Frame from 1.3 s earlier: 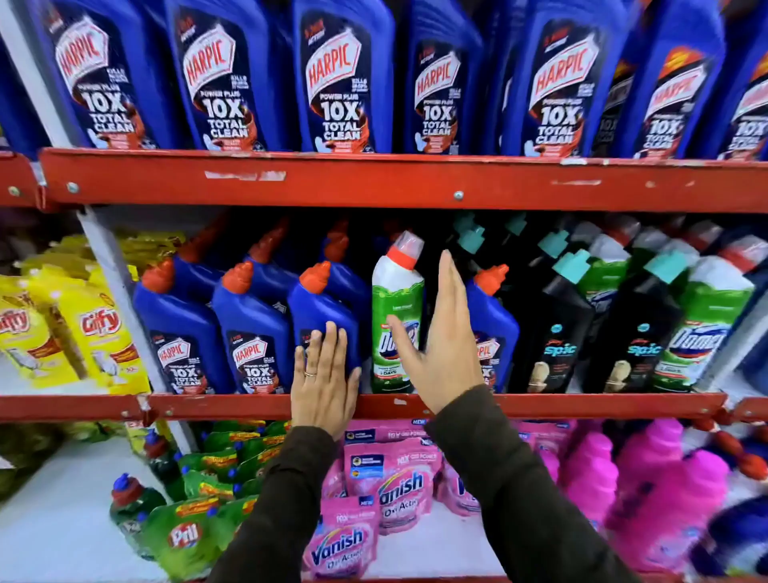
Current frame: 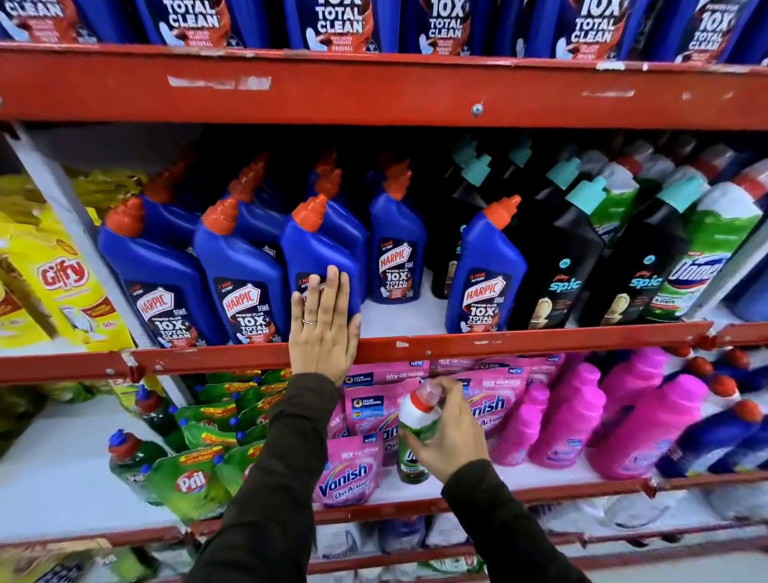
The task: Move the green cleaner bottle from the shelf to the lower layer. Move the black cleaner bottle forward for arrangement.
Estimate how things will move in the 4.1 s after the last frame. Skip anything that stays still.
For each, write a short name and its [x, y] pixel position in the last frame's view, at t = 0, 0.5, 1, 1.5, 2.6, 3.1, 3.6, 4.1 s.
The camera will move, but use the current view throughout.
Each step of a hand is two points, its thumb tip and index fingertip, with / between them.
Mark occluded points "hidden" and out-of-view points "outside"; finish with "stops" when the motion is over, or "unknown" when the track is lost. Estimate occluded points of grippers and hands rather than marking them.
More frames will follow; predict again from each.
green Domex cleaner bottle: [416, 435] [424, 444] stops
blue Harpic bottle with orange cap: [485, 274] [485, 274] [474, 267] [422, 273] [413, 277] stops
black Spic bottle with teal cap: [642, 261] [642, 261] [642, 261] [642, 261] [637, 254] [647, 242] [516, 250] [490, 266]
right hand: [398, 430]/[431, 386] [402, 448]/[442, 401] [460, 256]/[522, 212] [405, 250]/[457, 210] [617, 226]/[694, 202] [621, 217]/[685, 200] [483, 222]/[543, 200] [472, 242]/[518, 213]

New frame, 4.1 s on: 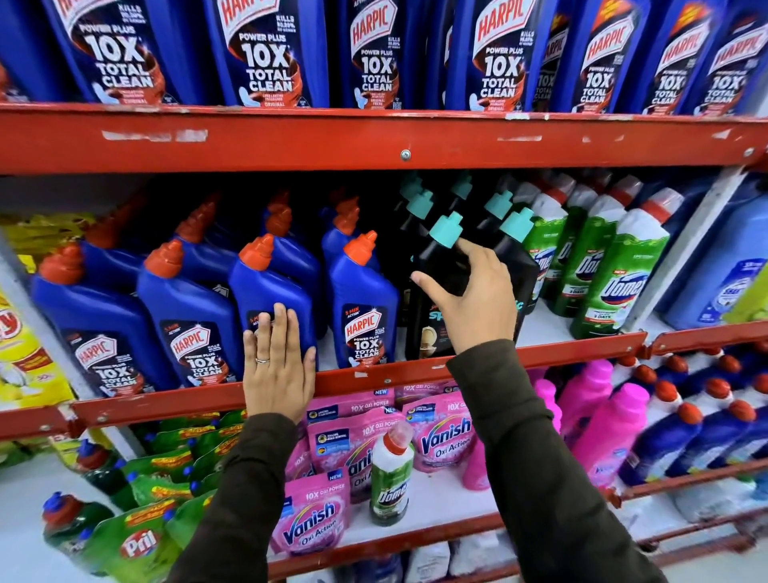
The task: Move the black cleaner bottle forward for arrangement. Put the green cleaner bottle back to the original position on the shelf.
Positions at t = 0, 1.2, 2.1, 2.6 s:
green Domex cleaner bottle: [391, 477] [441, 403] [572, 278] [570, 277]
right hand: [417, 273]/[458, 243] [420, 375]/[449, 346] [555, 250]/[597, 231] [560, 266]/[613, 231]

